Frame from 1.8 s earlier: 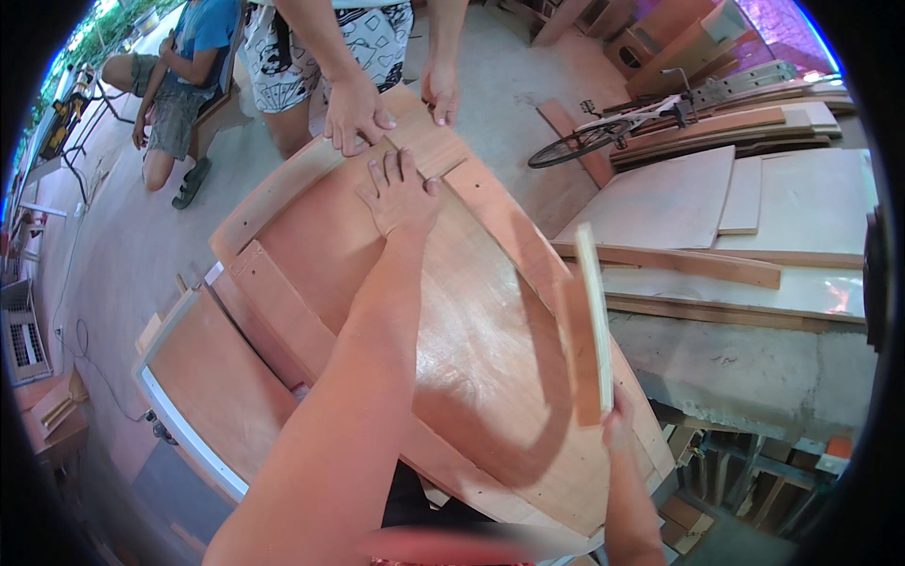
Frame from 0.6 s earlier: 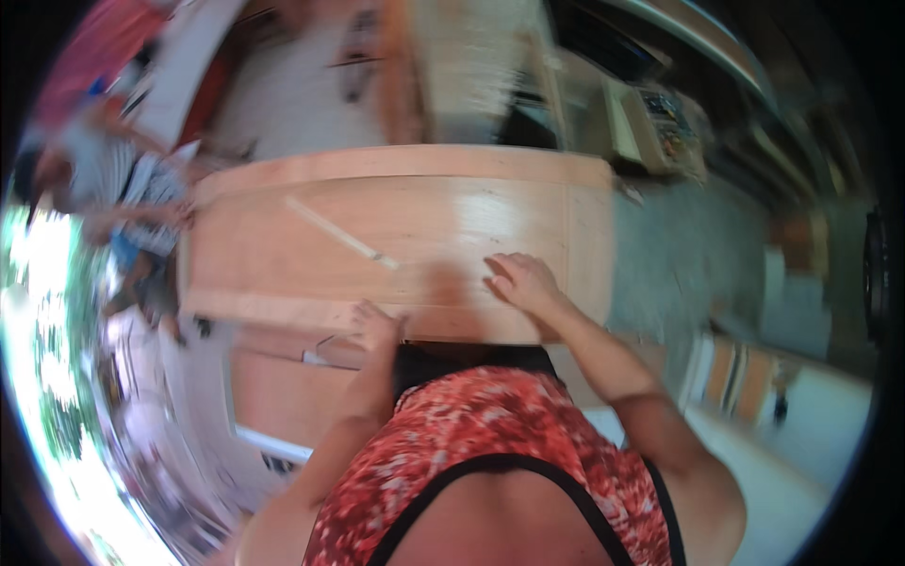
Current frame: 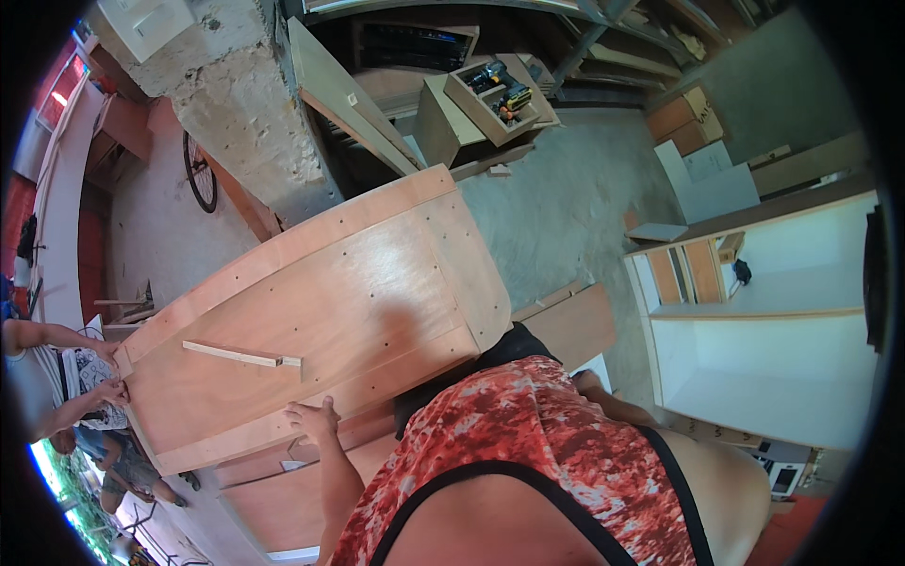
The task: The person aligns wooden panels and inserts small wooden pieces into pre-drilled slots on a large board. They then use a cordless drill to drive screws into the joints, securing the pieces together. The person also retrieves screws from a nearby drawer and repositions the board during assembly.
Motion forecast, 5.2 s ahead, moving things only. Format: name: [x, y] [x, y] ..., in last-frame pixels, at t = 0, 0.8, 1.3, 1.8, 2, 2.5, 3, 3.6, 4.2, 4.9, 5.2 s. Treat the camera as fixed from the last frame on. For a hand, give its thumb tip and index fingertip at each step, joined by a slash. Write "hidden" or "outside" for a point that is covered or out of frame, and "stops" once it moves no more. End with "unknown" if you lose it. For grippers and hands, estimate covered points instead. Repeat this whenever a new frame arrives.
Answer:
grey and yellow cordless drill: [515, 99] [515, 99] [515, 99] [515, 99] [488, 92] [514, 81] [552, 107] [551, 102] [546, 95] [543, 72] [592, 83]
left hand: [330, 401]/[286, 406] [510, 363]/[506, 371] [531, 282]/[531, 300] [526, 215]/[532, 234] [516, 197]/[513, 214] [451, 122]/[447, 126] [453, 123]/[448, 127] [447, 113]/[445, 112] [449, 114]/[449, 113] [510, 169]/[506, 167] [595, 215]/[594, 214]
right hand: [571, 372]/[577, 373] [519, 214]/[517, 209] [525, 138]/[524, 138] [485, 111]/[487, 114] [479, 119]/[479, 123] [526, 109]/[519, 106] [563, 123]/[556, 122] [561, 120]/[553, 118] [556, 114]/[549, 112] [536, 84]/[518, 86] [512, 82]/[497, 94]

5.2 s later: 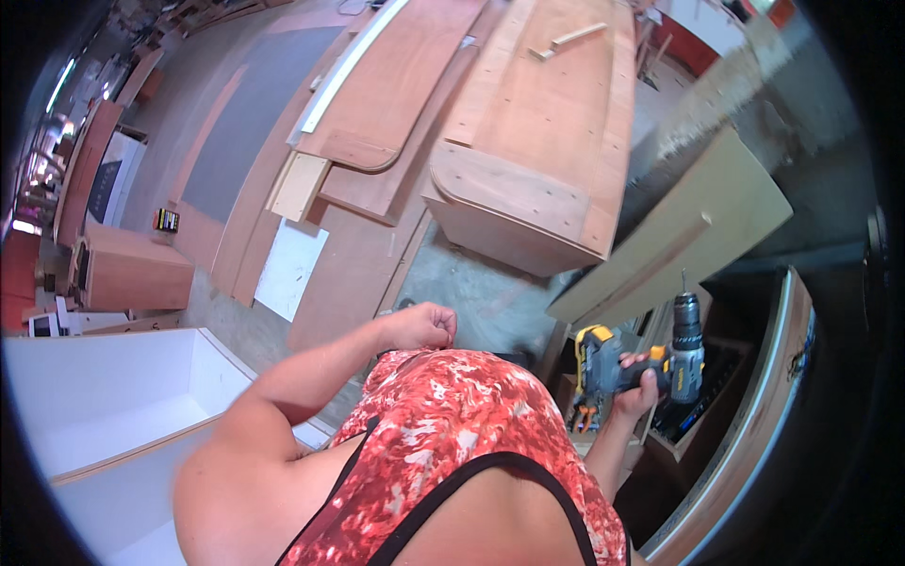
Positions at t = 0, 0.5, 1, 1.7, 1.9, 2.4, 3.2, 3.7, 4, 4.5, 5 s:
grey and yellow cordless drill: [648, 369] [566, 200] [558, 120] [553, 102] [550, 114] [554, 113] [559, 113] [557, 116] [559, 120] outside outside
black screw: hidden hidden hidden [444, 71] [452, 52] [454, 28] [501, 10] outside outside outside [563, 2]
left hand: [446, 341]/[448, 341] [352, 298]/[351, 296] [358, 174]/[358, 172] [450, 68]/[454, 67] [459, 49]/[461, 47] [463, 26]/[466, 25] [511, 9]/[513, 9] outside outside outside [595, 29]/[595, 32]
right hand: [648, 373]/[644, 352] [594, 220]/[614, 215] [569, 169]/[586, 168] [554, 184]/[571, 186] [543, 198]/[559, 198] [544, 191]/[563, 200] [538, 192]/[549, 199] [533, 189]/[547, 204] [542, 194]/[552, 208] [566, 40]/[585, 52] outside/[579, 2]

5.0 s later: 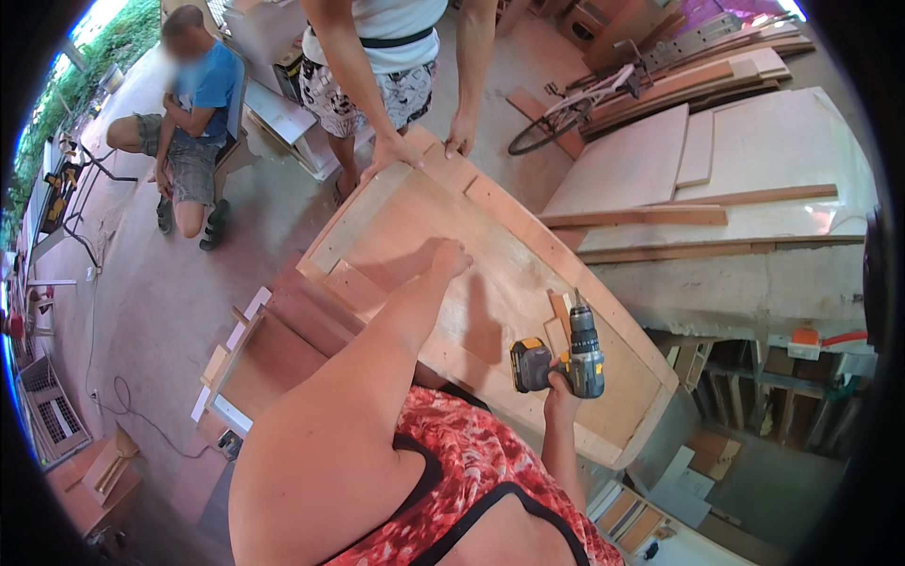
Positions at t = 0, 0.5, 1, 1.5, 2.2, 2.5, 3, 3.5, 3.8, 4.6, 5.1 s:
grey and yellow cordless drill: [566, 365] [563, 363] [550, 331] [534, 289] [515, 224] [516, 224] [517, 221] [521, 207] [520, 208] [511, 177] [513, 175]
black screw: [416, 284] [427, 258] [438, 233] [437, 222] [462, 206] [466, 205] [471, 207] [472, 196] [471, 196] [471, 184] [472, 187]
left hand: [466, 255]/[462, 252] [446, 251]/[444, 244] [448, 239]/[450, 237] [439, 219]/[443, 220] [458, 206]/[462, 203] [461, 204]/[466, 201] [464, 205]/[470, 201] [465, 194]/[470, 191] [467, 194]/[471, 191] [466, 183]/[476, 180] [467, 187]/[478, 183]
right hand: [550, 377]/[566, 355] [548, 373]/[562, 356] [541, 339]/[548, 320] [531, 294]/[532, 272] [511, 230]/[505, 210] [511, 232]/[505, 211] [511, 229]/[507, 211] [514, 214]/[509, 199] [514, 214]/[509, 199] [501, 182]/[501, 177] [499, 180]/[501, 174]

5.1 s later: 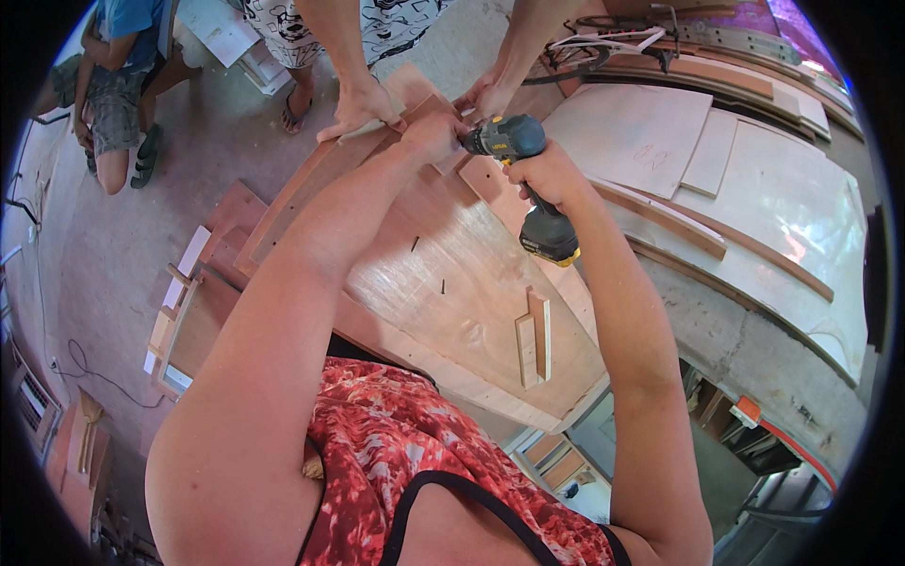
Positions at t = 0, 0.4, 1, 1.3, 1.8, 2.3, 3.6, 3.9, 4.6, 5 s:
grey and yellow cordless drill: [529, 170] [536, 181] [529, 198] [530, 194] [528, 193] [521, 193] [522, 333] [517, 319] [516, 303] [517, 298]
black screw: [443, 286] [443, 286] hidden hidden hidden hidden hidden [468, 218] [464, 204] [465, 206]
left hand: [456, 145]/[470, 141] [514, 112]/[529, 100] [549, 145]/[550, 145] [548, 140]/[550, 143] [545, 141]/[547, 143] [535, 143]/[538, 145] [451, 260]/[448, 264] [461, 206]/[466, 207] stops
right hand: [511, 174]/[512, 161] [511, 178]/[510, 166] [521, 197]/[521, 178] [523, 191]/[523, 172] [521, 191]/[523, 174] [518, 191]/[516, 175] [515, 344]/[525, 310] [509, 334]/[519, 297] [507, 318]/[510, 279] [508, 312]/[517, 266]

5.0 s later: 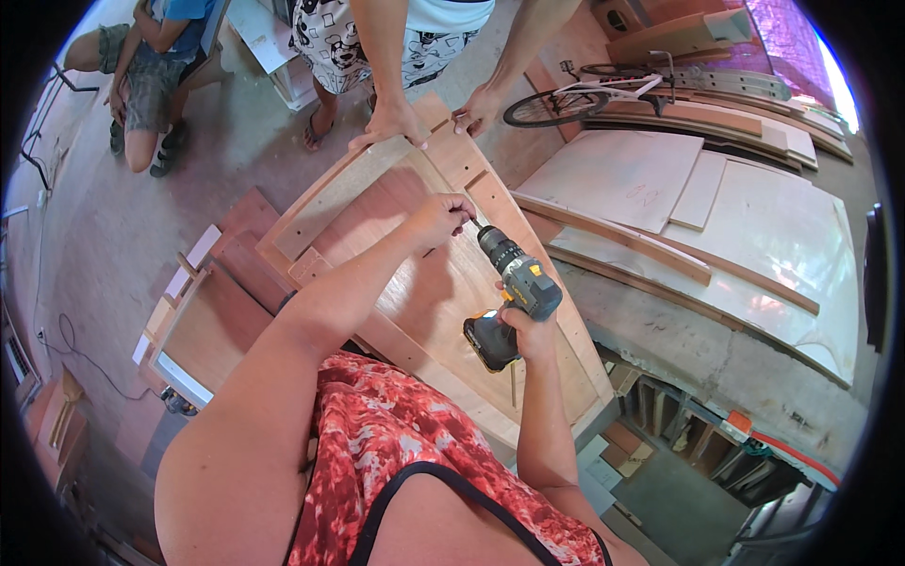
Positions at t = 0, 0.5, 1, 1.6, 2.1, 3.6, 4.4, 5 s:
grey and yellow cordless drill: [516, 301] [516, 279] [516, 174] [511, 156] [514, 163] [507, 175] [510, 329] [502, 324]
black screw: [472, 221] [471, 193] [465, 144] [453, 142] [439, 135] stops
left hand: [469, 215]/[473, 220] [467, 185]/[469, 188] [461, 143]/[464, 141] [453, 141]/[459, 143] [525, 113]/[518, 109] [518, 126]/[514, 116] [420, 267]/[398, 241] [421, 238]/[424, 235]
right hand: [507, 313]/[517, 272] [508, 290]/[518, 248] [507, 177]/[501, 164] [502, 159]/[497, 153] [502, 157]/[501, 149] [498, 161]/[498, 156] [503, 319]/[536, 321] [493, 328]/[507, 314]

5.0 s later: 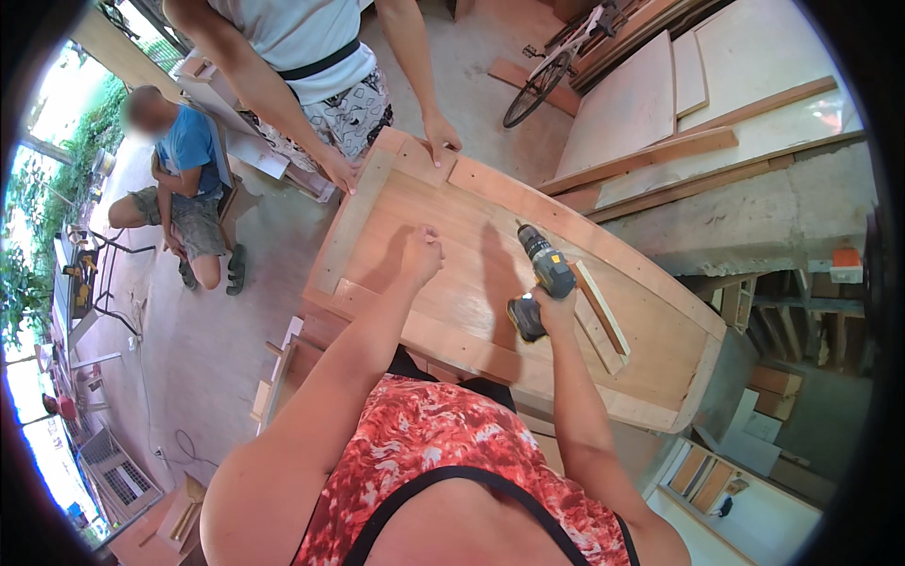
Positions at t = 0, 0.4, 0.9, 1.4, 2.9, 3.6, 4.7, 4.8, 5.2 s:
grey and yellow cordless drill: [542, 283] [501, 313] [483, 322] [472, 293] [468, 172] [461, 170] [463, 180] [464, 170] [473, 275]
black screw: [431, 241] [427, 252] [421, 244] [435, 230] [441, 185] [413, 169] [419, 175] hidden hidden
left hand: [436, 242]/[439, 240] [426, 252]/[432, 245] [417, 247]/[423, 247] [424, 219]/[423, 220] [436, 180]/[439, 178] [442, 123]/[446, 125] [444, 130]/[449, 129] [440, 124]/[446, 124] [438, 252]/[422, 229]
right hand: [533, 291]/[543, 272] [492, 326]/[498, 297] [471, 336]/[481, 309] [460, 308]/[473, 281] [453, 180]/[456, 169] [452, 168]/[457, 163] [450, 169]/[456, 166] [449, 165]/[453, 162] [468, 285]/[481, 253]

